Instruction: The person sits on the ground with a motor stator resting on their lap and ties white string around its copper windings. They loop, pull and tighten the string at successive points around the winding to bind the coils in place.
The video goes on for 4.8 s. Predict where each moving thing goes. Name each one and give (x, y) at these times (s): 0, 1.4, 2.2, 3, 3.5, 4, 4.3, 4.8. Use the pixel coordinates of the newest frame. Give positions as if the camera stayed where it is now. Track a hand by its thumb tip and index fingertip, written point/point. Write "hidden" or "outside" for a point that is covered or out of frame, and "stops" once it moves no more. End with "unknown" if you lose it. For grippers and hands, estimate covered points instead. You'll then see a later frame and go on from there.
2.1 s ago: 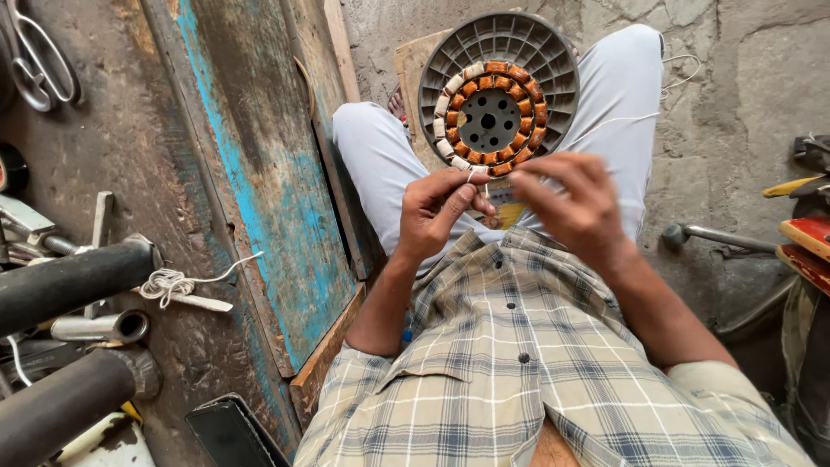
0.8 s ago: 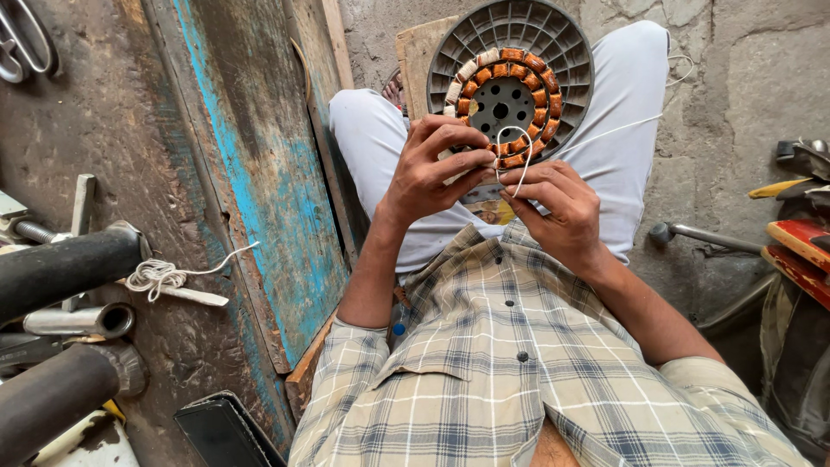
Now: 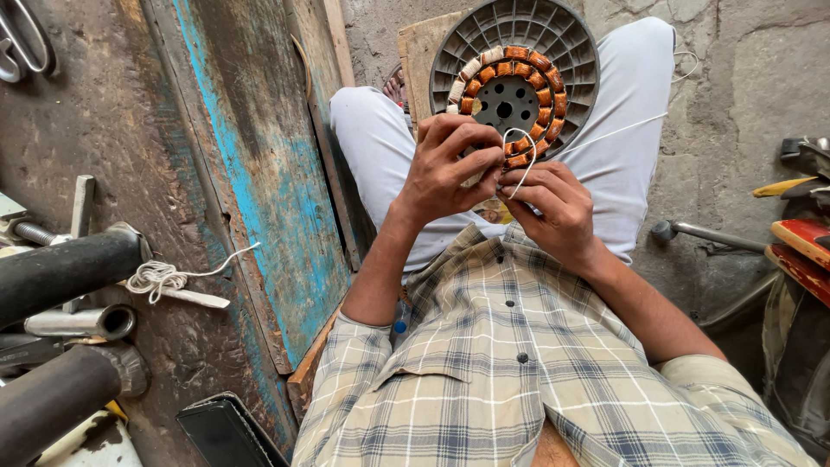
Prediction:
long white string: (532, 148) (523, 121) (531, 125) (508, 186) (502, 194) (502, 198) (502, 195) (512, 198)
left hand: (499, 166)/(499, 157) (495, 172)/(490, 163) (506, 181)/(499, 160) (498, 178)/(491, 163) (507, 177)/(497, 159) (506, 180)/(498, 158) (509, 181)/(501, 160) (507, 172)/(502, 163)
right hand: (501, 194)/(508, 191) (505, 153)/(521, 150) (552, 186)/(561, 169) (517, 191)/(513, 189) (546, 236)/(528, 254) (507, 269)/(512, 266) (500, 281)/(507, 267) (508, 263)/(510, 249)

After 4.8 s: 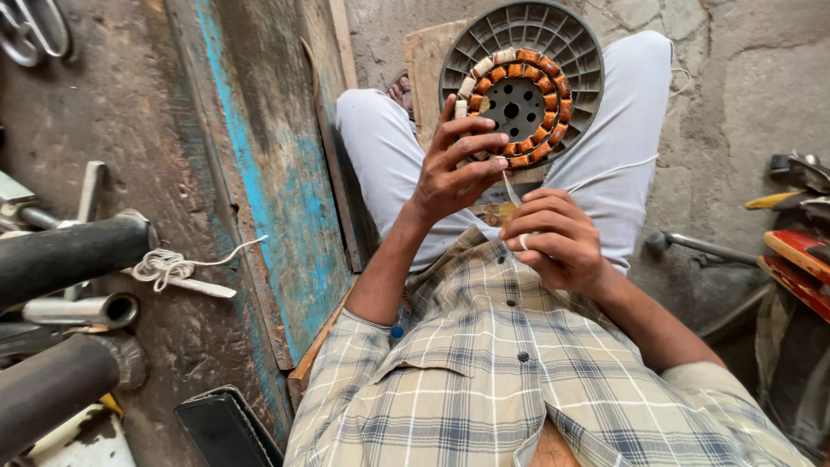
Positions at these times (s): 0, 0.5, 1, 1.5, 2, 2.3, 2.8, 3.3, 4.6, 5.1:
long white string: (515, 200) (558, 249) (596, 194) (526, 233) (515, 215) (489, 166) (501, 191) (515, 207) (493, 172) (529, 199)
left hand: (510, 175)/(505, 166) (537, 251)/(538, 240) (492, 220)/(485, 221) (513, 249)/(512, 229) (500, 225)/(498, 198) (356, 158)/(368, 158) (450, 192)/(457, 194) (513, 226)/(516, 198) (323, 173)/(349, 180) (374, 272)/(387, 269)
right hand: (510, 263)/(512, 250) (578, 259)/(567, 257) (723, 176)/(734, 172) (547, 240)/(552, 226) (532, 227)/(538, 216) (591, 183)/(600, 176) (542, 201)/(551, 192) (528, 212)/(535, 200) (630, 179)/(636, 167) (709, 121)/(716, 118)

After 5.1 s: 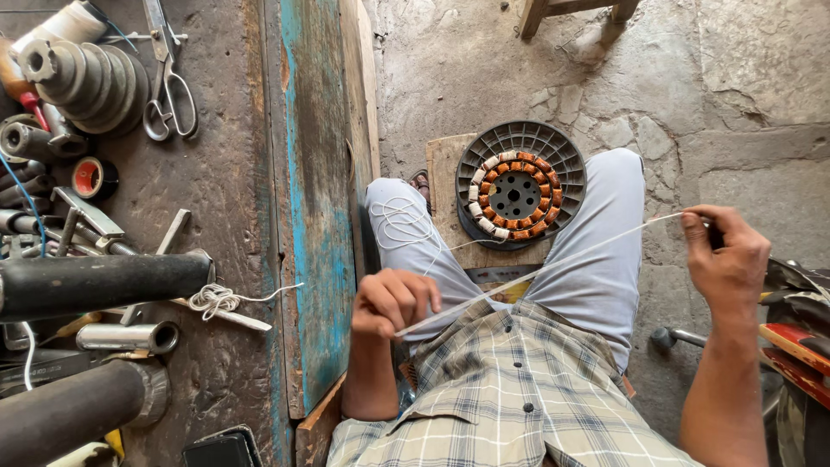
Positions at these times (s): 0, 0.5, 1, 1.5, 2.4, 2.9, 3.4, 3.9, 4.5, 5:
long white string: (532, 274) (527, 264) (516, 263) (516, 254) (406, 218) (512, 264) (504, 256) (504, 252) (489, 241) (440, 225)
left hand: (390, 328)/(400, 330) (510, 280)/(511, 256) (501, 275)/(502, 261) (499, 258)/(495, 245) (500, 268)/(476, 245) (524, 288)/(520, 276) (505, 273)/(499, 262) (491, 262)/(488, 250) (473, 241)/(470, 233) (492, 254)/(496, 243)
right hand: (685, 217)/(692, 216) (551, 275)/(542, 263) (532, 270)/(534, 259) (544, 251)/(549, 242) (552, 246)/(568, 249) (544, 247)/(559, 249) (548, 229)/(560, 227) (551, 225)/(559, 223) (538, 215)/(538, 209) (523, 218)/(517, 209)

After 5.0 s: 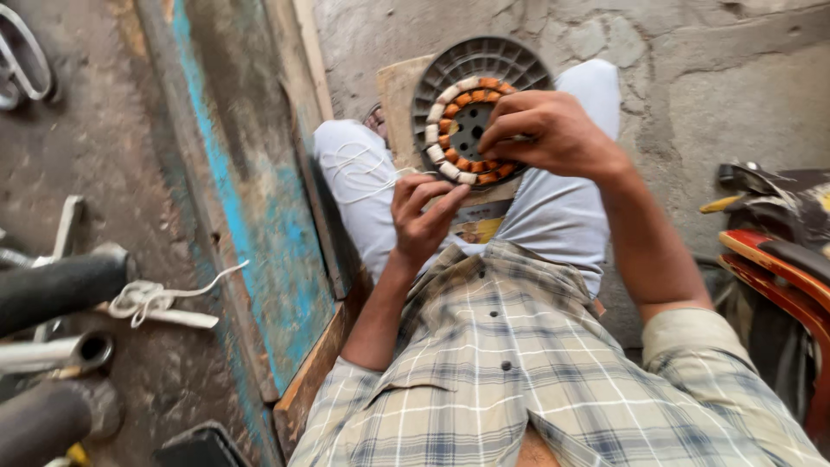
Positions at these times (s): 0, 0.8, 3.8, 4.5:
long white string: (402, 173) (454, 217) (595, 158) (520, 173)
left hand: (462, 197)/(464, 186) (459, 228)/(456, 222) (483, 231)/(489, 217) (451, 203)/(462, 190)
right hand: (491, 155)/(484, 146) (465, 276)/(461, 269) unknown

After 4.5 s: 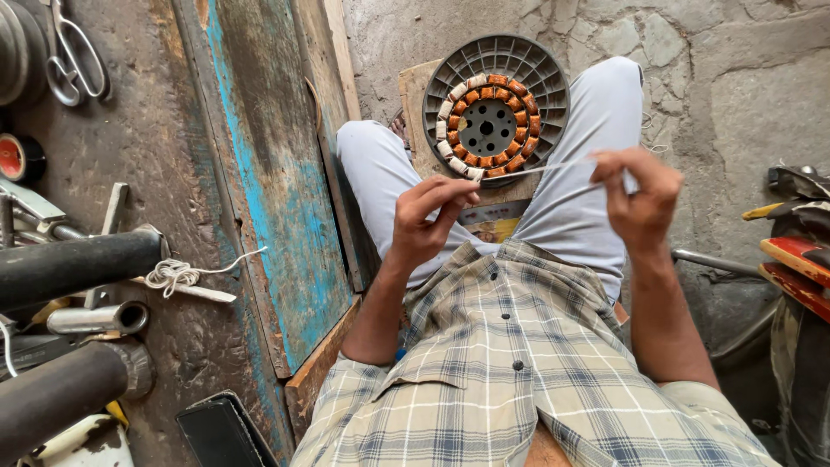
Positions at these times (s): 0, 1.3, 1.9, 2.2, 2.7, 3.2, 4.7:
long white string: (534, 170) (568, 134) (519, 169) (522, 168) (521, 169) (504, 149) (610, 173)
left hand: (464, 199)/(474, 186) (461, 179)/(462, 161) (478, 188)/(483, 172) (480, 192)/(484, 178) (483, 192)/(482, 176) (485, 185)/(477, 173) (494, 194)/(485, 176)
right hand: (581, 167)/(583, 164) (479, 196)/(481, 185) (487, 198)/(493, 191) (494, 192)/(502, 187) (493, 189)/(498, 186) (490, 164)/(494, 159) (720, 170)/(716, 168)

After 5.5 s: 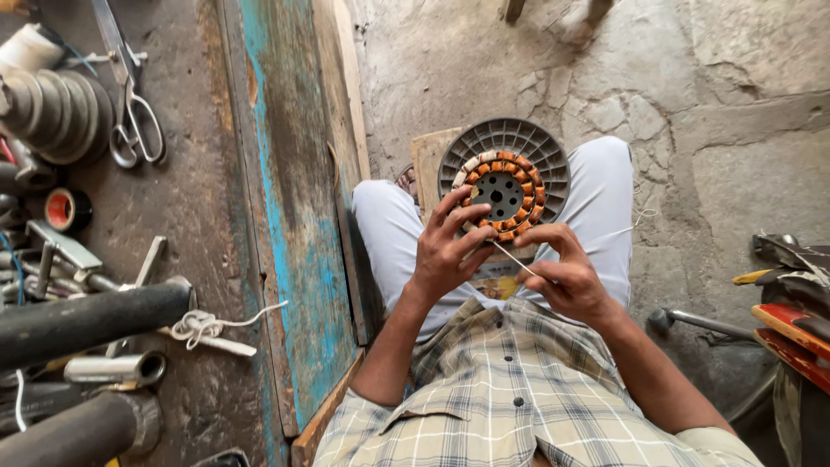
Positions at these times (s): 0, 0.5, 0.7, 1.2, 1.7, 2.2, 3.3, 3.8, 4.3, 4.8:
long white string: (515, 259) (486, 251) (484, 250) (486, 244) (488, 246) (490, 249) (490, 267) (543, 277) (563, 270) (487, 268)
left hand: (494, 249)/(490, 234) (481, 243)/(484, 230) (481, 244)/(482, 230) (487, 243)/(482, 229) (489, 245)/(487, 232) (490, 243)/(488, 235) (487, 240)/(488, 231) (517, 288)/(520, 266) (488, 281)/(487, 268) (432, 259)/(443, 269)
right hand: (528, 288)/(525, 281) (513, 273)/(512, 297) (504, 277)/(505, 296) (496, 268)/(500, 289) (496, 271)/(499, 291) (497, 274)/(502, 294) (490, 305)/(488, 294) (561, 300)/(551, 302) (656, 283)/(641, 279) (535, 285)/(533, 280)

